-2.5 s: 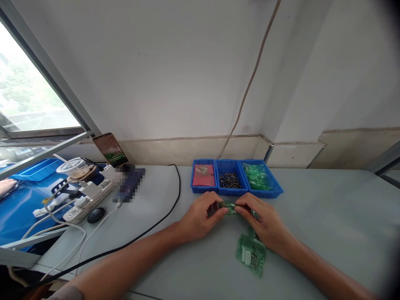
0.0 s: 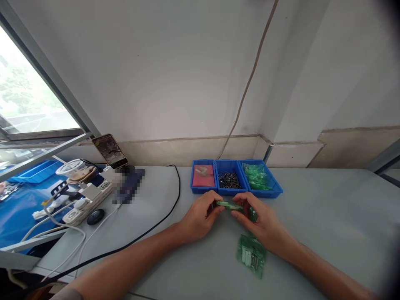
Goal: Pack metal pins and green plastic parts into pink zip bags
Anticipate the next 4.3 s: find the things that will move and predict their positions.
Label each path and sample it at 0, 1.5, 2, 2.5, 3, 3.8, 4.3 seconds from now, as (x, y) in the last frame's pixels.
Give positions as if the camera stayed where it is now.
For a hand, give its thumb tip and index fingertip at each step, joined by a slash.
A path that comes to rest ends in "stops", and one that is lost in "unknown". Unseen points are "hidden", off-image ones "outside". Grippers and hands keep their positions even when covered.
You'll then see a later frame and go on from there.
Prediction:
left hand: (224, 207)/(223, 209) (227, 210)/(220, 217) (228, 212)/(224, 217) (227, 210)/(223, 217) (227, 209)/(224, 213) (227, 209)/(224, 213) (230, 213)/(225, 212)
right hand: (234, 210)/(234, 204) (237, 208)/(234, 209) (237, 208)/(234, 208) (237, 208)/(234, 208) (237, 208)/(234, 207) (236, 210)/(233, 208) (236, 211)/(234, 213)

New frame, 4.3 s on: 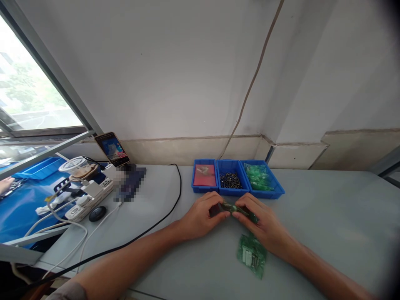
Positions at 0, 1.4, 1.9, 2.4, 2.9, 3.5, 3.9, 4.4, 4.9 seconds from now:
left hand: (231, 213)/(226, 212) (228, 211)/(224, 200) (227, 210)/(226, 209) (228, 211)/(227, 205) (225, 208)/(223, 208) (226, 206)/(223, 211) (224, 204)/(219, 212) (216, 199)/(223, 199) (222, 214)/(233, 205)
right hand: (237, 211)/(235, 213) (238, 208)/(237, 210) (237, 209)/(236, 210) (237, 209)/(235, 210) (235, 210)/(234, 203) (239, 208)/(236, 208) (241, 206)/(240, 207) (239, 210)/(232, 206) (240, 207)/(233, 207)

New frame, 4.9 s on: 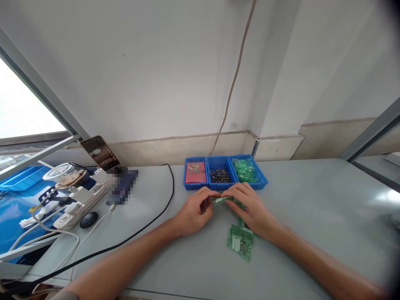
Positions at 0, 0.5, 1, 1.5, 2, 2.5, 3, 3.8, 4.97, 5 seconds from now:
small green zip bag of parts: (221, 200) (258, 168) hidden hidden hidden hidden hidden hidden hidden hidden
small green zip bag of parts: (241, 243) (241, 243) (241, 243) (241, 243) (241, 243) (241, 243) (238, 243) (224, 208) (219, 200) (219, 200)
left hand: (212, 207)/(222, 198) (216, 205)/(222, 204) (217, 207)/(223, 206) (217, 209)/(224, 207) (219, 210)/(224, 210) (230, 233)/(233, 219) (234, 251)/(236, 234) (216, 207)/(217, 208) (219, 204)/(217, 205) (219, 204)/(217, 205)
right hand: (228, 199)/(222, 200) (269, 166)/(260, 162) (250, 173)/(247, 176) (241, 179)/(243, 180) (239, 180)/(243, 182) (240, 179)/(242, 178) (243, 178)/(243, 176) (232, 197)/(231, 202) (226, 205)/(231, 211) (226, 205)/(231, 211)

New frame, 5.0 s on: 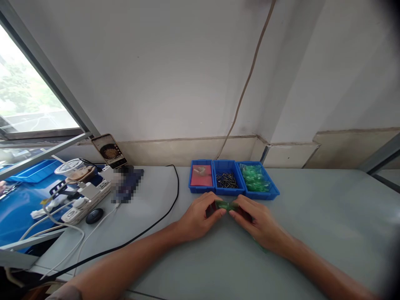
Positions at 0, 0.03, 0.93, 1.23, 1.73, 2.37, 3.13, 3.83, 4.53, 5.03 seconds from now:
right hand: (233, 211)/(238, 218) (233, 212)/(238, 218) (233, 210)/(233, 214) (233, 210)/(234, 215) (233, 210)/(232, 214) (233, 210)/(231, 212) (234, 208)/(233, 211) stops

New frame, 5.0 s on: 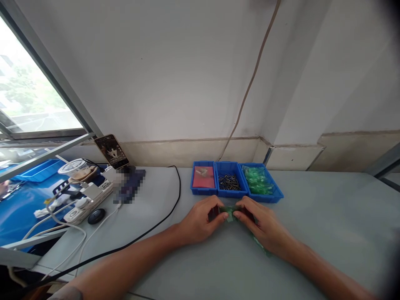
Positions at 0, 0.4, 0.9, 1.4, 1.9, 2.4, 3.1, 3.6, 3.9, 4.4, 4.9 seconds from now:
small green zip bag of parts: (230, 214) (230, 212) (229, 211) (230, 212) (229, 209) (230, 208) (230, 209) (228, 210) (230, 207) stops
left hand: (228, 215)/(223, 216) (226, 213)/(220, 216) (226, 212)/(221, 216) (228, 215)/(224, 214) (227, 215)/(221, 218) (229, 215)/(217, 218) (228, 217)/(214, 219) (227, 215)/(219, 217) stops
right hand: (237, 210)/(237, 216) (237, 211)/(236, 212) (237, 210)/(237, 212) (237, 211)/(238, 215) (235, 213)/(238, 219) (236, 213)/(246, 223) (235, 214)/(248, 224) (234, 216)/(242, 223) (236, 214)/(248, 223) stops

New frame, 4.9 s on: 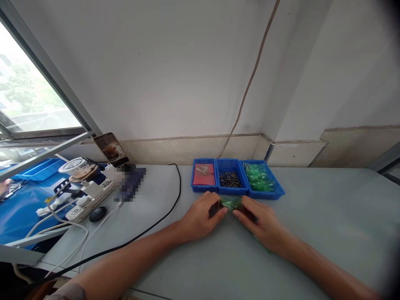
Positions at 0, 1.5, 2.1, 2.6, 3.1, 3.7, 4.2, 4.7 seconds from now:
left hand: (227, 209)/(218, 214) (228, 210)/(221, 215) (226, 207)/(216, 217) (227, 207)/(216, 216) (224, 203)/(216, 214) (223, 212)/(229, 194) (228, 210)/(228, 207) (226, 205)/(220, 215)
right hand: (236, 210)/(248, 220) (238, 209)/(242, 218) (238, 207)/(239, 204) (242, 207)/(234, 208) (242, 205)/(234, 207) (242, 202)/(250, 214) (240, 202)/(241, 214) (238, 206)/(236, 208)

